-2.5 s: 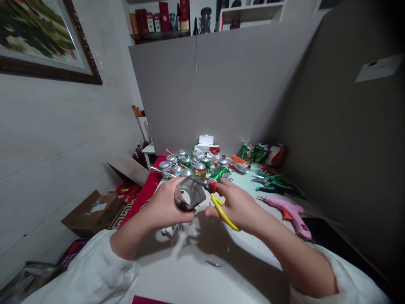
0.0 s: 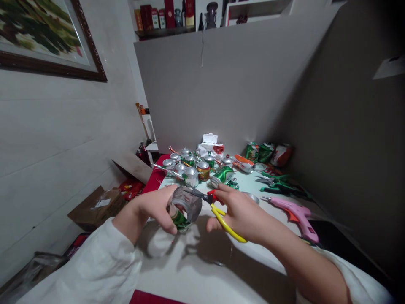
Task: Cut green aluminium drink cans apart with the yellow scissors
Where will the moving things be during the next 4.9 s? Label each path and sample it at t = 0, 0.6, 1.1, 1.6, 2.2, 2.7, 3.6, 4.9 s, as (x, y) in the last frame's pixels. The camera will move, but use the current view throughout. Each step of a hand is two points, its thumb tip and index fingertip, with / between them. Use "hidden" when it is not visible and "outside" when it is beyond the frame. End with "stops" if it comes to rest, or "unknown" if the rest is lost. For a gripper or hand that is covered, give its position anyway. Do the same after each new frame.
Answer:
yellow and red scissors: (216, 207) (220, 195) (218, 198) (221, 199) (222, 198) (223, 200) (220, 204) (222, 199)
green can half with white label: (185, 208) (189, 180) (189, 182) (191, 190) (192, 192) (193, 195) (191, 204) (191, 193)
left hand: (176, 237)/(193, 220) (193, 205)/(190, 166) (196, 201)/(191, 180) (199, 210)/(195, 191) (201, 214)/(197, 191) (199, 221)/(200, 193) (193, 231)/(195, 210) (197, 213)/(197, 194)
right hand: (200, 227)/(216, 211) (203, 201)/(223, 207) (202, 199)/(211, 211) (203, 207)/(224, 206) (205, 211)/(225, 205) (205, 212)/(227, 208) (203, 219)/(226, 215) (204, 212)/(228, 208)

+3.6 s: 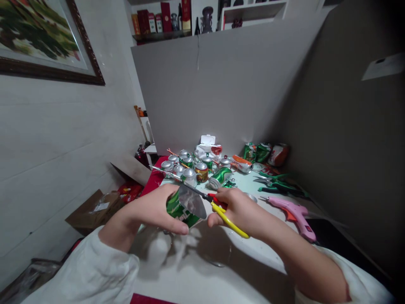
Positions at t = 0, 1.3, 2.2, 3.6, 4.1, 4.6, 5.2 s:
yellow and red scissors: (216, 205) (219, 200) (216, 203) (264, 290) (260, 231) (256, 200) (248, 187)
green can half with white label: (186, 206) (187, 195) (174, 192) (178, 196) (195, 199) (221, 233) (216, 232)
green can half with silver end: (251, 198) (251, 198) (251, 198) (251, 198) (251, 198) (251, 198) (224, 195)
left hand: (188, 233)/(191, 212) (194, 215)/(193, 195) (180, 215)/(173, 203) (181, 216)/(175, 191) (207, 224)/(196, 187) (229, 273)/(220, 212) (211, 210)/(208, 194)
right hand: (199, 220)/(222, 215) (200, 214)/(225, 209) (213, 206)/(225, 209) (259, 296)/outside (253, 231)/(264, 241) (254, 202)/(258, 197) (242, 190)/(249, 200)

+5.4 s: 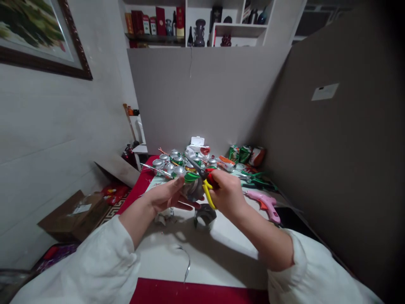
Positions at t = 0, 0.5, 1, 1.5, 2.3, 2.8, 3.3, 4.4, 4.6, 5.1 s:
yellow and red scissors: (206, 183) (205, 187) (198, 193) (198, 197) (192, 199) (191, 197) (191, 200) stops
green can half with silver end: (193, 187) (173, 172) (174, 175) (173, 181) (171, 174) (172, 172) (169, 174) (170, 174) (169, 175) (169, 178)
left hand: (186, 176)/(200, 190) (175, 174)/(177, 175) (175, 185)/(176, 181) (175, 195)/(179, 184) (165, 174)/(183, 170) (172, 164)/(183, 165) (171, 169)/(180, 171) (172, 171)/(182, 163) (171, 172)/(183, 166) (172, 175)/(184, 171)
right hand: (209, 185)/(216, 189) (205, 182)/(196, 195) (202, 184)/(194, 215) (194, 192)/(196, 219) (191, 198)/(188, 222) (193, 194)/(188, 219) (197, 199)/(183, 225) (190, 197)/(192, 225) (202, 199)/(182, 223) (204, 196)/(190, 231)

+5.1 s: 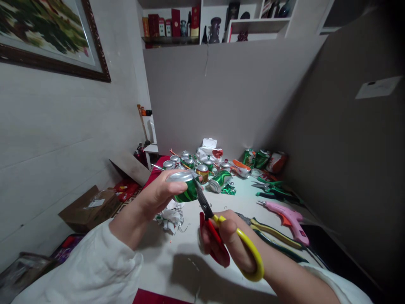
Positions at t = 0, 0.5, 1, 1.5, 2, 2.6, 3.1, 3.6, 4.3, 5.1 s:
yellow and red scissors: (214, 221) (214, 222) (210, 219) (247, 219) (251, 215) (278, 215) stops
green can half with silver end: (184, 187) (177, 186) (172, 185) (152, 157) (174, 168) (206, 192) (213, 202) (214, 191) (212, 185) (224, 216)
left hand: (189, 186)/(201, 181) (184, 193)/(192, 180) (179, 191)/(186, 179) (153, 150)/(164, 152) (170, 160)/(183, 154) (209, 195)/(206, 169) (209, 199)/(212, 188) (205, 204)/(208, 190) (207, 199)/(206, 197) (209, 247)/(210, 206)
right hand: (232, 221)/(208, 256) (212, 225)/(216, 256) (212, 225)/(211, 253) (236, 227)/(249, 230) (245, 205)/(248, 202) (193, 209)/(207, 173) (213, 221)/(209, 177) (221, 186)/(211, 180) (208, 206)/(210, 170) (229, 232)/(215, 207)

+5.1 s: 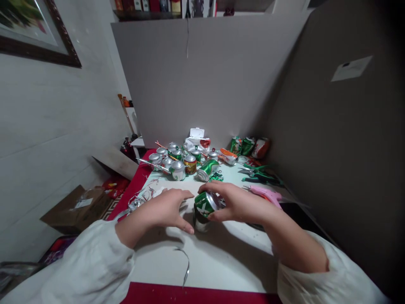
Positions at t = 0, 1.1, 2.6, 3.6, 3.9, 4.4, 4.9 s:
green can half with white label: (202, 220) (186, 188) (189, 187) (187, 187) (188, 189) (190, 188) (187, 186)
green can half with silver end: (206, 203) (207, 184) (208, 181) (208, 183) (209, 182) (211, 175) (207, 179)
left hand: (193, 235)/(195, 195) (201, 210)/(195, 191) (203, 195)/(197, 186) (201, 195)/(197, 185) (203, 198)/(199, 186) (205, 200)/(201, 186) (202, 194)/(197, 183)
right hand: (211, 218)/(198, 196) (201, 194)/(198, 174) (214, 179)/(209, 176) (209, 188)/(202, 173) (208, 190)/(206, 178) (210, 180)/(212, 175) (204, 186)/(210, 182)

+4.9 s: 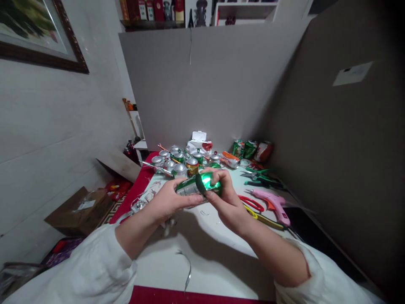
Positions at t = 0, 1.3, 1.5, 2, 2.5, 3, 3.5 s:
left hand: (204, 198)/(200, 187) (196, 195)/(188, 171) (194, 191)/(190, 171) (190, 184)/(190, 175) (189, 181)/(193, 176) (191, 183)/(193, 178) (191, 188)/(192, 181)
right hand: (206, 189)/(213, 185) (208, 195)/(203, 182) (207, 195)/(203, 182) (208, 195)/(208, 180) (210, 196)/(209, 183) (211, 201)/(209, 186) (209, 204)/(207, 190)

